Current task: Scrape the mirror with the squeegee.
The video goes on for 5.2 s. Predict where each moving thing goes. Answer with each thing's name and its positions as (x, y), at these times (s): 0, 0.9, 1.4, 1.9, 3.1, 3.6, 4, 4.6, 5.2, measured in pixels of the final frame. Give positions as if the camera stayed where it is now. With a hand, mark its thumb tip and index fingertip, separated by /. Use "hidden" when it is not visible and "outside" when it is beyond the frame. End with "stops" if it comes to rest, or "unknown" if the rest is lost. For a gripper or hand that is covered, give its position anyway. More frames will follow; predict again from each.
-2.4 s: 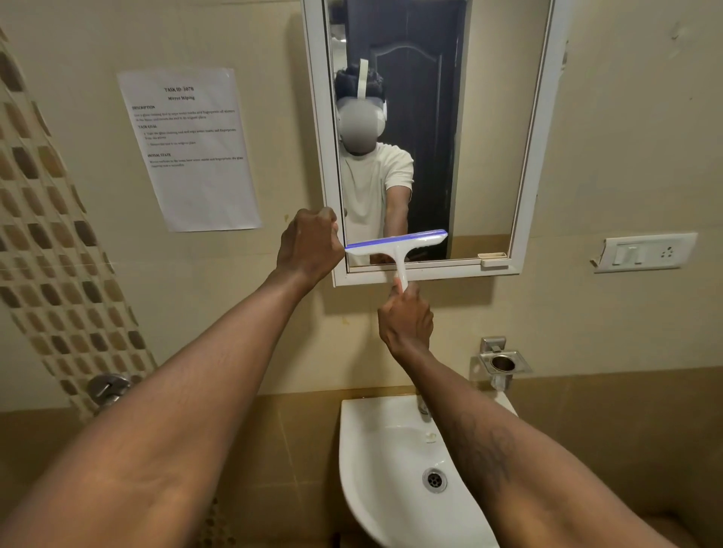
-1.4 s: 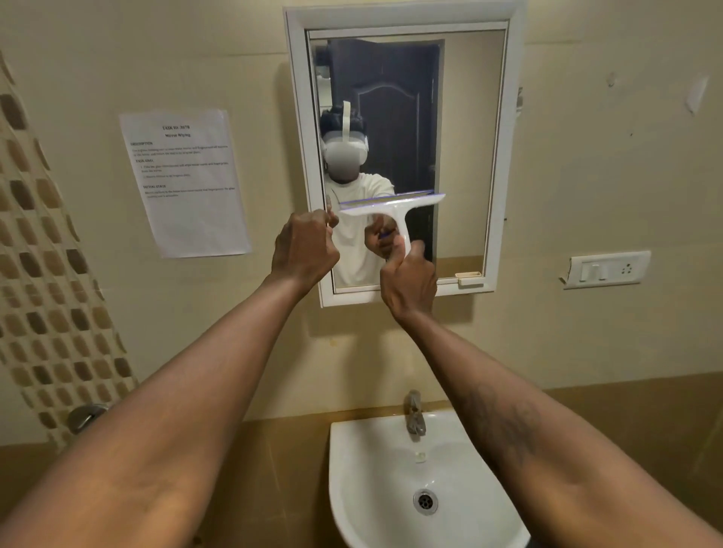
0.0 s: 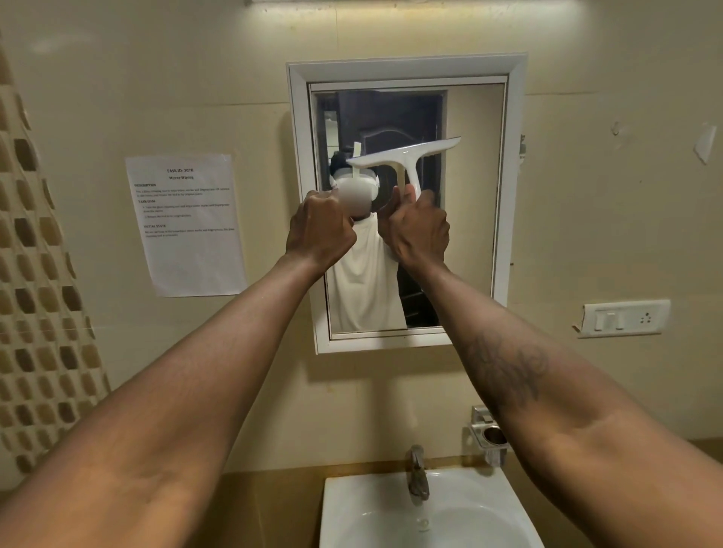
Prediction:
white squeegee with blue blade: (409, 163) (410, 273) (416, 306) (445, 218) (454, 206) (451, 235) (451, 255) (449, 280) (450, 301)
left hand: (342, 213)/(339, 206) (342, 262)/(346, 263) (352, 291)/(355, 285) (370, 255)/(372, 249) (378, 238)/(377, 237) (372, 257)/(371, 259) (367, 270)/(370, 271) (366, 283)/(365, 282) (366, 303)/(368, 296)
right hand: (409, 190)/(415, 206) (411, 304)/(416, 313) (415, 333)/(419, 347) (448, 245)/(451, 258) (455, 232)/(449, 249) (451, 258)/(444, 275) (451, 278)/(443, 296) (450, 302)/(441, 321) (450, 321)/(440, 342)

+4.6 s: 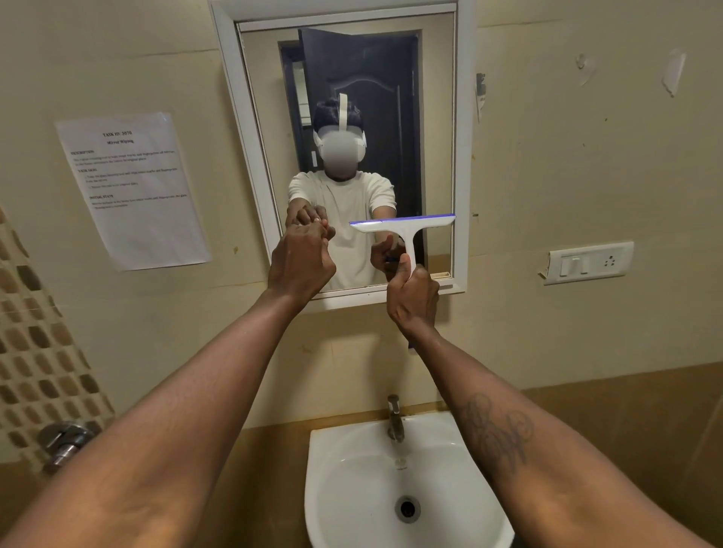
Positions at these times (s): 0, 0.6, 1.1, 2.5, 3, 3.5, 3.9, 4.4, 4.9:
white squeegee with blue blade: (407, 234) (408, 255) (410, 289) (382, 307) (353, 174) (336, 58) (329, 53) (337, 76) (345, 162)
left hand: (319, 242)/(320, 241) (322, 262)/(325, 255) (322, 273)/(323, 269) (310, 307)/(308, 301) (280, 207)/(285, 202) (266, 123)/(265, 123) (260, 110)/(258, 108) (266, 118)/(263, 115) (268, 159)/(268, 153)
right hand: (407, 257)/(402, 276) (408, 275)/(401, 296) (409, 306)/(404, 330) (384, 327)/(387, 347) (356, 199)/(361, 214) (341, 87)/(349, 105) (335, 77)/(341, 96) (338, 97)/(338, 125) (340, 179)/(339, 204)

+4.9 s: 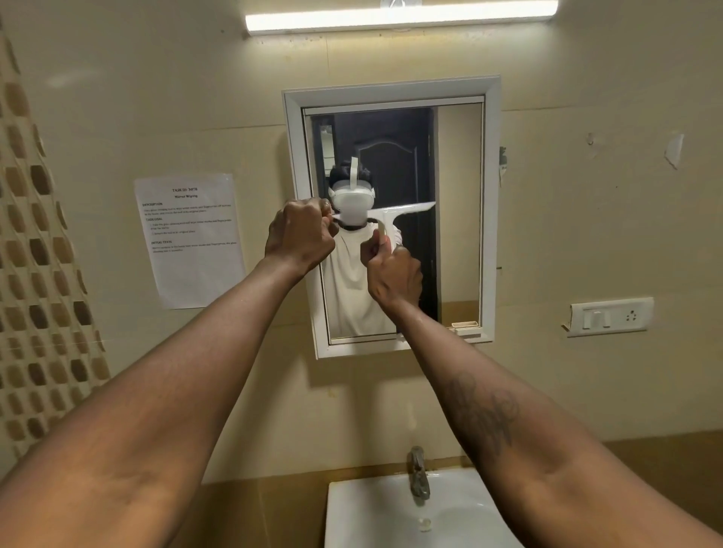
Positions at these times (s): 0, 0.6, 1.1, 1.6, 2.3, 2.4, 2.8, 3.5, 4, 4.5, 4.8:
white squeegee with blue blade: (386, 220) (384, 123) (376, 182) (373, 209) (372, 268) (374, 293) (375, 338) (411, 194) (405, 240) (405, 288) (406, 307)
left hand: (324, 217)/(323, 211) (314, 199)/(309, 192) (311, 211)/(305, 206) (306, 227)/(305, 221) (302, 267)/(302, 262) (303, 276)/(303, 272) (310, 319)/(313, 311) (337, 256)/(340, 254) (334, 267)/(340, 267) (333, 305)/(336, 293) (331, 318)/(336, 302)
right hand: (382, 235)/(378, 256) (386, 141)/(382, 162) (371, 203)/(368, 228) (369, 228)/(372, 243) (370, 295)/(374, 307) (371, 317)/(374, 329) (377, 359)/(380, 377) (410, 211)/(413, 228) (407, 262)/(408, 279) (405, 310)/(404, 327) (403, 328)/(402, 346)

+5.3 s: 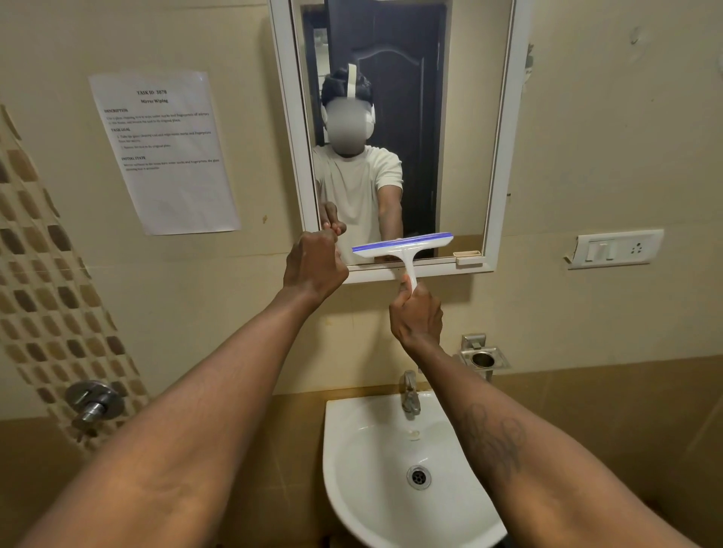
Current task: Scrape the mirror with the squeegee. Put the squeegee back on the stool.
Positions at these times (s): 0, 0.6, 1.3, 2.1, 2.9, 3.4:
white squeegee with blue blade: (407, 255) (410, 273) (489, 365) (616, 417) (579, 486) (545, 498)
left hand: (332, 253)/(333, 244) (343, 265)/(340, 257) (416, 343)/(412, 330) (570, 419)/(563, 410) (573, 490)/(560, 496) (538, 508)/(531, 504)
right hand: (404, 277)/(404, 296) (412, 293)/(412, 313) (496, 380)/(497, 401) (621, 432)/(628, 446) (586, 496)/(589, 513) (552, 514)/(556, 527)

